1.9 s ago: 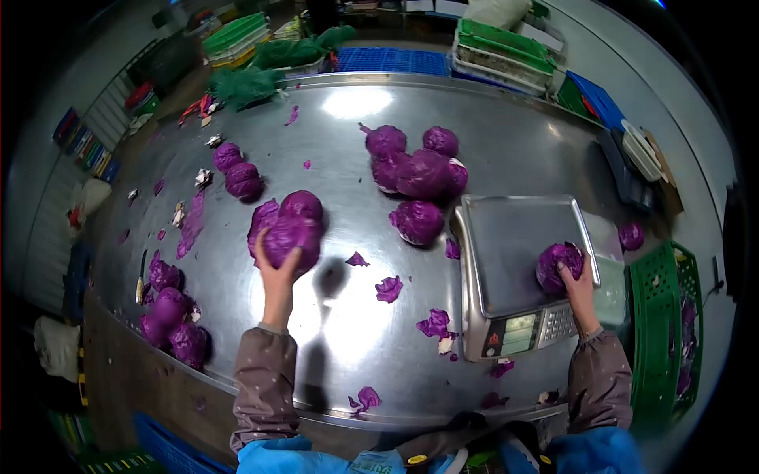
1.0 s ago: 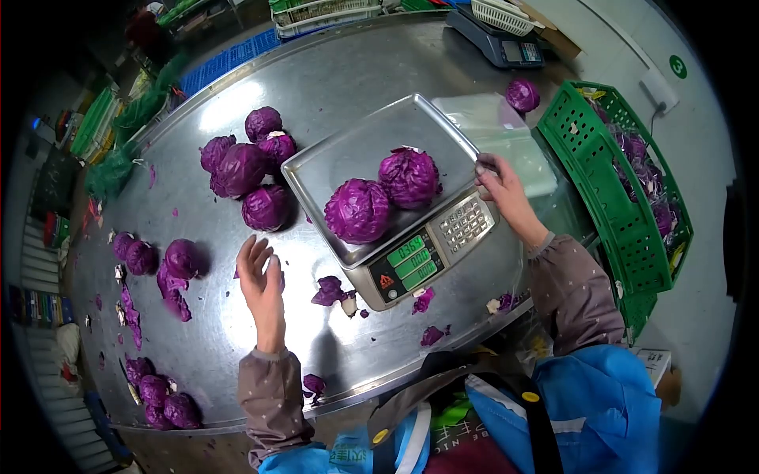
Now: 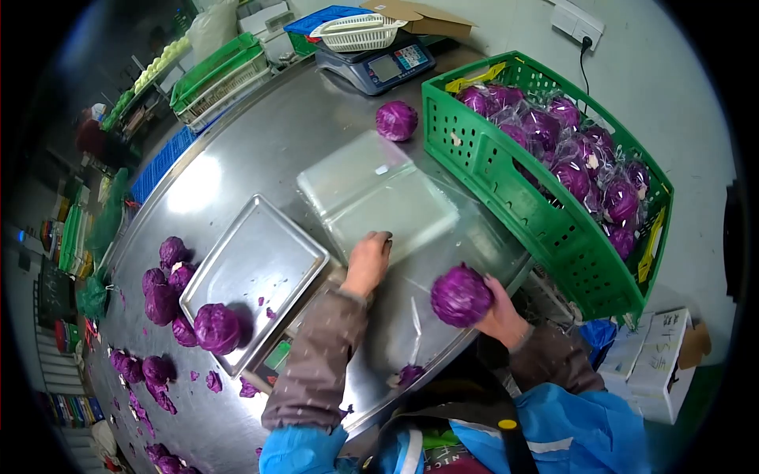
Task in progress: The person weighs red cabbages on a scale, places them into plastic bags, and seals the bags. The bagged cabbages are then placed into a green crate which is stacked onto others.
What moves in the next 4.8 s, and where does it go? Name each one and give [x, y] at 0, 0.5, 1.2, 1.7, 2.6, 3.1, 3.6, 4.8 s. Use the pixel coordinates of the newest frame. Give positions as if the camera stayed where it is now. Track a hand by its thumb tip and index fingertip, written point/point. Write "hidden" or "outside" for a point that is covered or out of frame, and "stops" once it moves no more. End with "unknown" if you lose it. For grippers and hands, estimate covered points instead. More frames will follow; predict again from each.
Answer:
red cabbage: [460, 296] [503, 306] [449, 273] [438, 292] [422, 282] stops
red cabbage: [218, 328] [218, 328] [218, 328] [218, 328] [218, 328] [228, 355] [447, 351] [406, 290]
clear plastic bag: [391, 219] [401, 201] [430, 257] [426, 296] [419, 305] [410, 306] [430, 307] [427, 303]
left hand: [387, 244]/[387, 237] [372, 200]/[368, 193] [446, 308]/[446, 293] [406, 341]/[394, 319] [426, 361]/[423, 349] [415, 362]/[416, 348] [408, 337]/[399, 344] [447, 350]/[440, 360]
right hand: [484, 276]/[455, 276] [527, 290]/[497, 294] [451, 269]/[459, 239] [458, 272]/[438, 272] [296, 398]/[256, 353] [218, 372]/[217, 329] [474, 346]/[446, 330] [397, 313]/[407, 268]

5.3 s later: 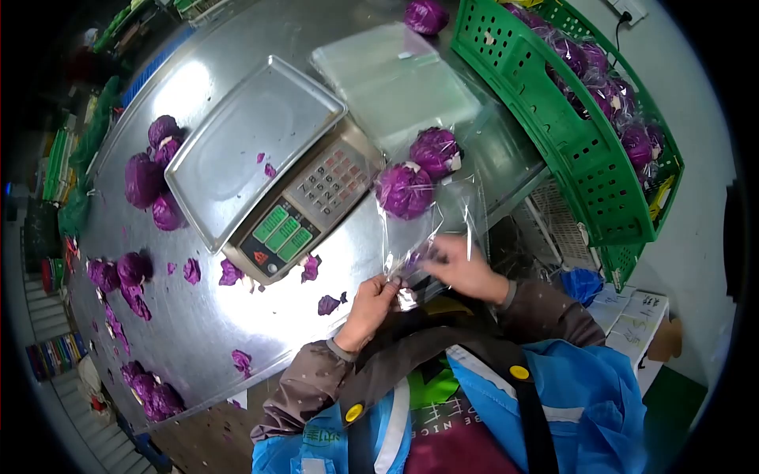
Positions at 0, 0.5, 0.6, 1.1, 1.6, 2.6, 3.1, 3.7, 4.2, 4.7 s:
red cabbage: [435, 153] [435, 153] [435, 153] [435, 153] [435, 153] [408, 202] [416, 227] [408, 230] [415, 236] [640, 142]
red cabbage: [404, 190] [404, 190] [404, 190] [404, 190] [404, 190] [358, 230] [374, 266] [373, 269] [377, 265] [629, 107]
clear plastic bag: [429, 216] [427, 215] [431, 216] [428, 211] [429, 207] [381, 215] [393, 253] [391, 249] [394, 249] [634, 113]
left hand: [396, 278]/[402, 286] [404, 281]/[410, 287] [394, 281]/[399, 287] [394, 279]/[399, 285] [352, 269]/[335, 239] [298, 241]/[327, 249] [322, 266]/[357, 284] [323, 267]/[316, 257] [377, 286]/[365, 235] [632, 73]/[606, 75]
right hand: [422, 267]/[424, 256] [427, 313]/[428, 301] [495, 331]/[491, 320] [406, 307]/[405, 288] [550, 289]/[547, 262] [460, 199]/[466, 204] [399, 228]/[404, 189] [407, 199]/[417, 187] [423, 197]/[409, 199] [669, 176]/[679, 154]

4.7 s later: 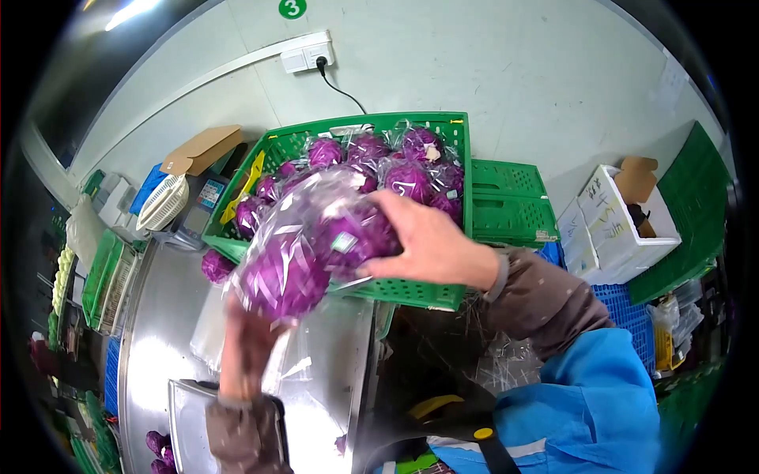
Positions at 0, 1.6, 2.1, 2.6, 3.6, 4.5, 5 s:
green crate of bagged cabbages: [356, 201] [365, 215] [483, 295] [581, 365] outside hidden hidden
left hand: [224, 301]/[256, 272] [222, 174]/[212, 178] unknown
right hand: [365, 272]/[375, 204] [468, 198]/[473, 202] unknown

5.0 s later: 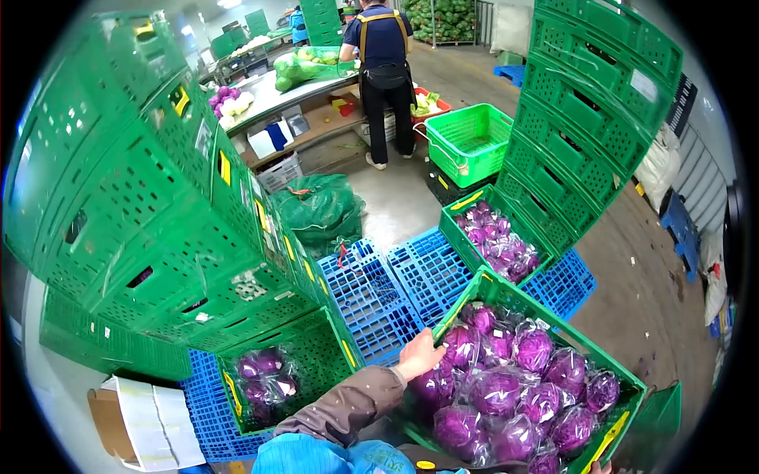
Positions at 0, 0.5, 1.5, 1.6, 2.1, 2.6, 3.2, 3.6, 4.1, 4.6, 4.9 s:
green crate of bagged cabbages: [510, 389] [534, 296] [504, 238] [502, 230] [497, 234] [497, 236] [497, 236] [506, 232] [513, 241] [522, 245] [524, 244]
left hand: [445, 348]/[427, 342] [488, 233]/[473, 229] [474, 177]/[465, 175] [473, 173]/[465, 171] [468, 177]/[462, 172] [462, 210]/[469, 198] [520, 253]/[520, 255] [548, 264]/[545, 264] stops
right hand: [594, 462]/[598, 455] [622, 367]/[624, 364] [566, 275]/[566, 277] [558, 263]/[557, 265] [549, 271]/[549, 275] [522, 288]/[524, 294] [493, 407]/[491, 409] [415, 400]/[411, 400] [446, 395]/[441, 395] [454, 379]/[452, 379] [458, 392]/[454, 391]

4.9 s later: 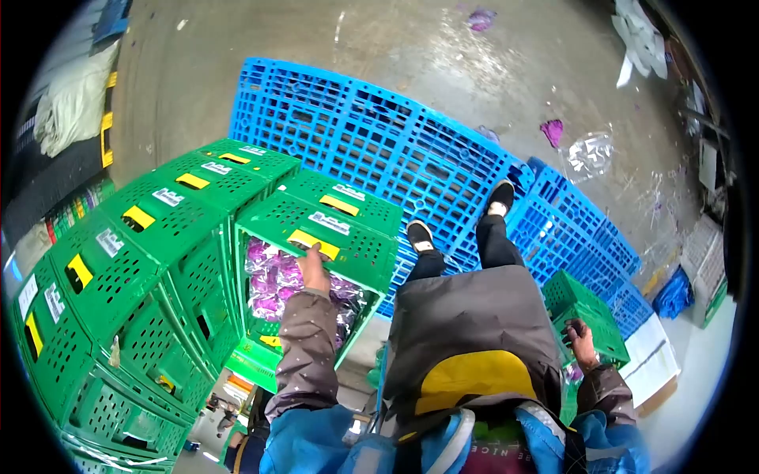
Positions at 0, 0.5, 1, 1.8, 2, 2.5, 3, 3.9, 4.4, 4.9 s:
green crate of bagged cabbages: [308, 282] [305, 280] [335, 286] hidden hidden hidden hidden hidden hidden hidden
left hand: [316, 244]/[316, 246] [309, 240]/[308, 242] [351, 227]/[344, 220] [668, 83]/[658, 77] [656, 61]/[649, 56] [717, 172]/[713, 169] unknown
right hand: [569, 328]/[566, 323] [550, 333]/[549, 327] [574, 362]/[573, 356] [657, 287]/[650, 281] [656, 286]/[648, 287] [689, 291]/[685, 293] [706, 292]/[704, 293] [717, 296]/[716, 300] [718, 319]/[718, 322] [714, 303]/[714, 303]

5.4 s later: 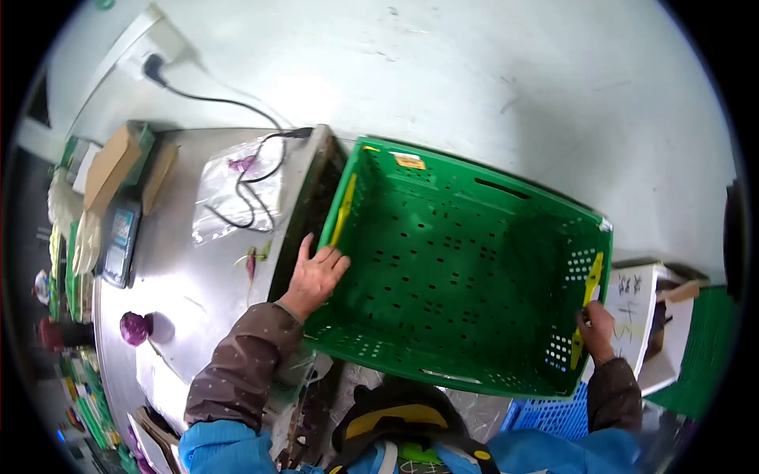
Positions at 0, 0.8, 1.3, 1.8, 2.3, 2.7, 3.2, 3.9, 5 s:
empty green folding crate: [460, 270] [298, 415] [209, 389] [179, 342] stops
red cabbage: hidden hidden outside outside [150, 468] [152, 462] outside [154, 473] [243, 459]
red cabbage: hidden hidden outside outside outside outside outside outside [155, 462]
left hand: [336, 269]/[342, 260] [140, 453]/[129, 408] outside/[192, 473] outside unknown
right hand: [580, 316]/[585, 315] [552, 418]/[556, 403] outside [315, 458]/[334, 441] unknown

